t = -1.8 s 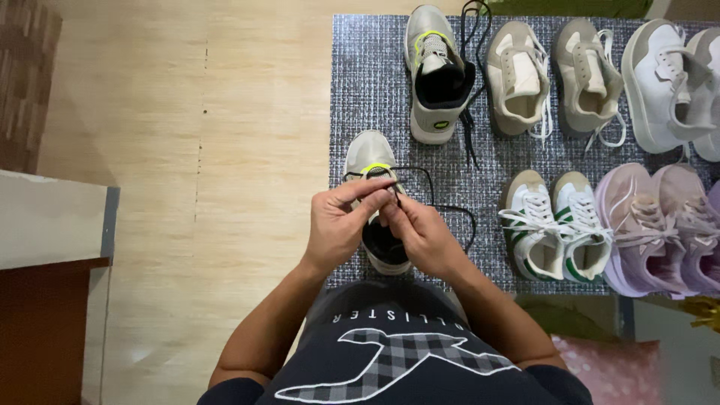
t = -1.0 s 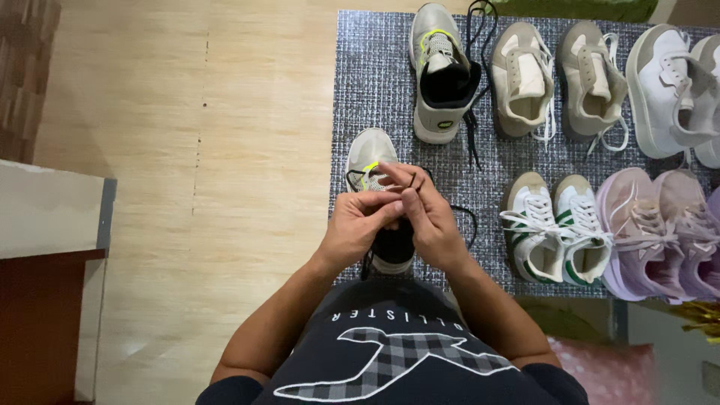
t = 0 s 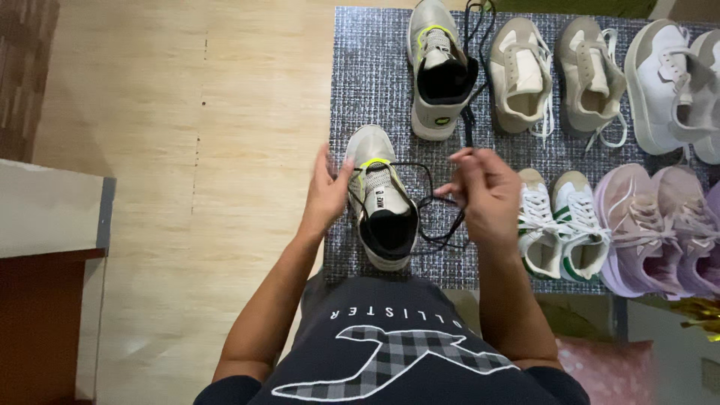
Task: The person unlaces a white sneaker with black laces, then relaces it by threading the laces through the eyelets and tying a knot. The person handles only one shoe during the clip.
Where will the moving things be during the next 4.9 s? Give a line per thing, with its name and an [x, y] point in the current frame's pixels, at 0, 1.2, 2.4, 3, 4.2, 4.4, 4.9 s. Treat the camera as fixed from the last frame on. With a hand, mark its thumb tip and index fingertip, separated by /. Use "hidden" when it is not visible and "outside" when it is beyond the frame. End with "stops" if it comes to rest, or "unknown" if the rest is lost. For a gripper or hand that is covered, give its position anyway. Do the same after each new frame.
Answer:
white sneaker with neon yellow trim: [379, 198] [222, 160] [249, 154] [240, 158] [207, 181] [236, 164] [254, 155]
black shoelace: [430, 204] [335, 193] [338, 192] [306, 168] [317, 186] [301, 192] [315, 197]
left hand: [349, 159]/[327, 144] [210, 165]/[206, 139] [258, 161]/[229, 117] [225, 153]/[220, 134] [178, 172]/[186, 156] [219, 166]/[215, 142] [265, 171]/[247, 116]
right hand: [462, 159]/[447, 164] [441, 164]/[433, 174] [276, 206]/[276, 208] [333, 256]/[324, 257] [477, 227]/[470, 232] [345, 215]/[342, 214] [279, 184]/[274, 188]

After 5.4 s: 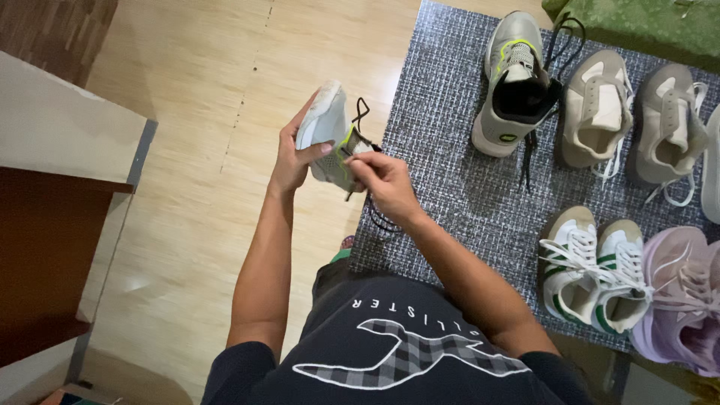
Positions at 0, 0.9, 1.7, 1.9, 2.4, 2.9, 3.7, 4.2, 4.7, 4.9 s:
white sneaker with neon yellow trim: [332, 135] [410, 205] [410, 205] [410, 205] [410, 205] [410, 205] [410, 205] [384, 215] [310, 154] [304, 143]
black shoelace: [367, 180] [430, 168] [433, 181] [433, 184] [429, 171] [396, 180] [382, 178] [356, 214] [400, 154] [408, 172]
left hand: [331, 148]/[323, 92] [392, 162]/[384, 140] [418, 165]/[420, 163] [420, 168]/[419, 164] [385, 151]/[388, 141] [386, 179]/[384, 175] [351, 168]/[356, 169] [338, 174]/[374, 151] [263, 128]/[285, 92] [256, 119]/[268, 84]
right hand: [354, 165]/[345, 164] [433, 172]/[425, 164] [433, 174]/[422, 181] [428, 178]/[418, 185] [440, 164]/[430, 171] [405, 165]/[394, 153] [410, 157]/[399, 153] [390, 163]/[378, 165] [556, 189]/[544, 188] [615, 215]/[598, 202]

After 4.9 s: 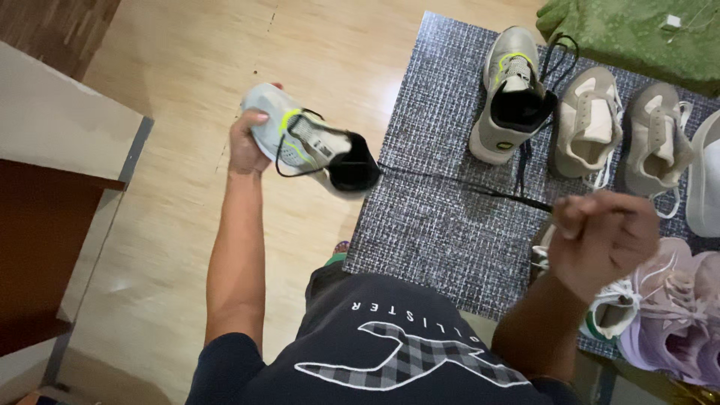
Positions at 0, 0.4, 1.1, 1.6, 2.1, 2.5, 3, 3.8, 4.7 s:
white sneaker with neon yellow trim: [309, 141] [246, 127] [269, 135] [279, 135] [320, 150] [324, 154] [321, 153] [245, 141] [259, 154]
black shoelace: [411, 173] [380, 179] [371, 186] [361, 190] [342, 211] [357, 215] [357, 221] [359, 187] [407, 171]
left hand: [262, 116]/[275, 83] [224, 103]/[227, 75] [247, 111]/[244, 84] [263, 111]/[261, 84] [308, 139]/[337, 97] [307, 140]/[338, 100] [299, 138]/[327, 99] [227, 118]/[218, 89] [236, 130]/[233, 103]
right hand: [608, 219]/[593, 206] [584, 293]/[571, 293] [552, 272]/[542, 256] [458, 283]/[450, 286] [345, 157]/[342, 149] [354, 159]/[352, 154] [353, 161]/[349, 156] [638, 354]/[613, 350] [642, 192]/[636, 185]

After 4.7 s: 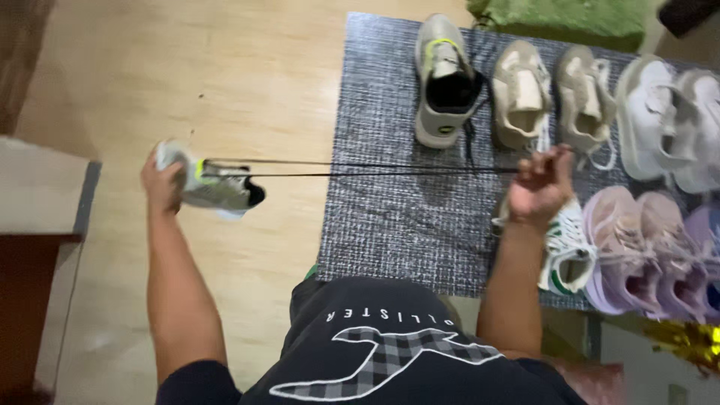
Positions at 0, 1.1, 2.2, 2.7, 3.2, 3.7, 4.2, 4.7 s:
white sneaker with neon yellow trim: [209, 181] [231, 154] [384, 192] [384, 192] [384, 192] [385, 189] stops
black shoelace: [360, 170] [387, 179] [453, 224] [396, 167] [386, 164] stops
left hand: [180, 161]/[172, 134] [194, 143]/[194, 102] [403, 251]/[402, 217] [272, 173]/[283, 190] [364, 181]/[337, 158] [362, 184]/[367, 171] [377, 202]/[383, 181] [371, 205]/[379, 192]
right hand: [574, 150]/[568, 144] [601, 172]/[596, 167] [552, 173]/[542, 167] [643, 146]/[630, 139] [436, 176]/[442, 167] [404, 179]/[405, 159] [392, 212]/[396, 180] [401, 209]/[394, 196]

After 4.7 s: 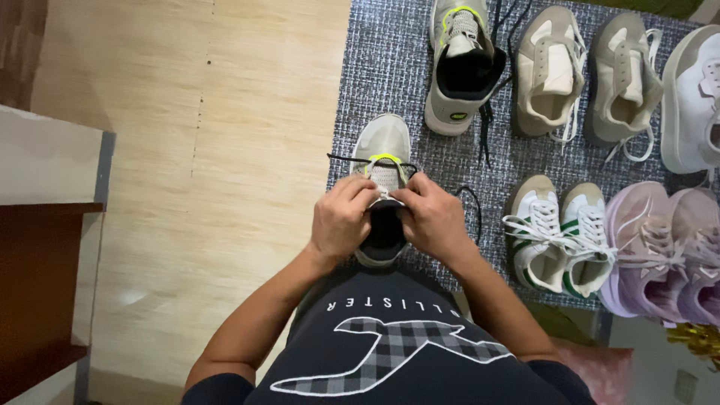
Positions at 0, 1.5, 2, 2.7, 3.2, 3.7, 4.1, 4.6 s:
black shoelace: [386, 164] [381, 165] [374, 161] [351, 169] [360, 170] [369, 170] [375, 168] [357, 173]
left hand: [368, 205]/[376, 192] [372, 187]/[363, 171] [359, 181]/[367, 168] [237, 147]/[244, 148] [312, 182]/[305, 161] [345, 172]/[344, 169] [356, 172]/[353, 169] [282, 191]/[279, 191]
right hand: [400, 210]/[393, 196] [383, 176]/[387, 167] [374, 175]/[379, 171] [391, 177]/[396, 174] [389, 181]/[392, 174] [396, 185]/[405, 135] [402, 189]/[412, 131] [408, 190]/[413, 138]

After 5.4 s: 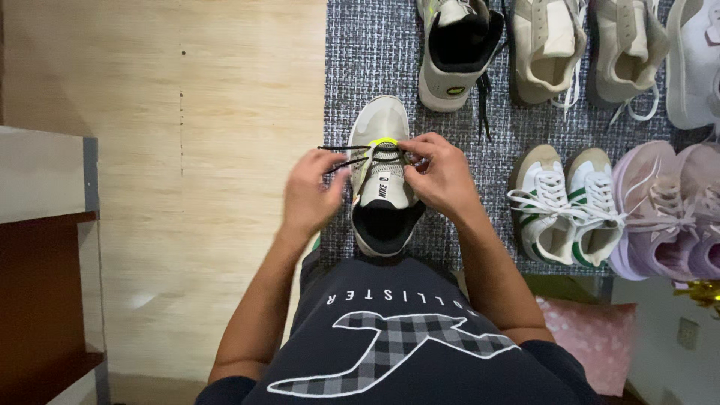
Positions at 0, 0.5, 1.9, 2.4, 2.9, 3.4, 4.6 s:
black shoelace: [371, 155] [374, 153] [361, 167] [373, 159] [354, 127] [385, 146] [398, 140]
left hand: [344, 172]/[340, 161] [344, 168]/[342, 165] [295, 193]/[291, 214] [322, 195]/[311, 210] [187, 186]/[194, 197] [355, 160]/[360, 146] [402, 162]/[392, 163]
right hand: [406, 169]/[398, 141] [411, 168]/[400, 141] [411, 144]/[408, 136] [410, 166]/[400, 176] [416, 97]/[419, 88] [394, 176]/[408, 158] [413, 156]/[405, 156]

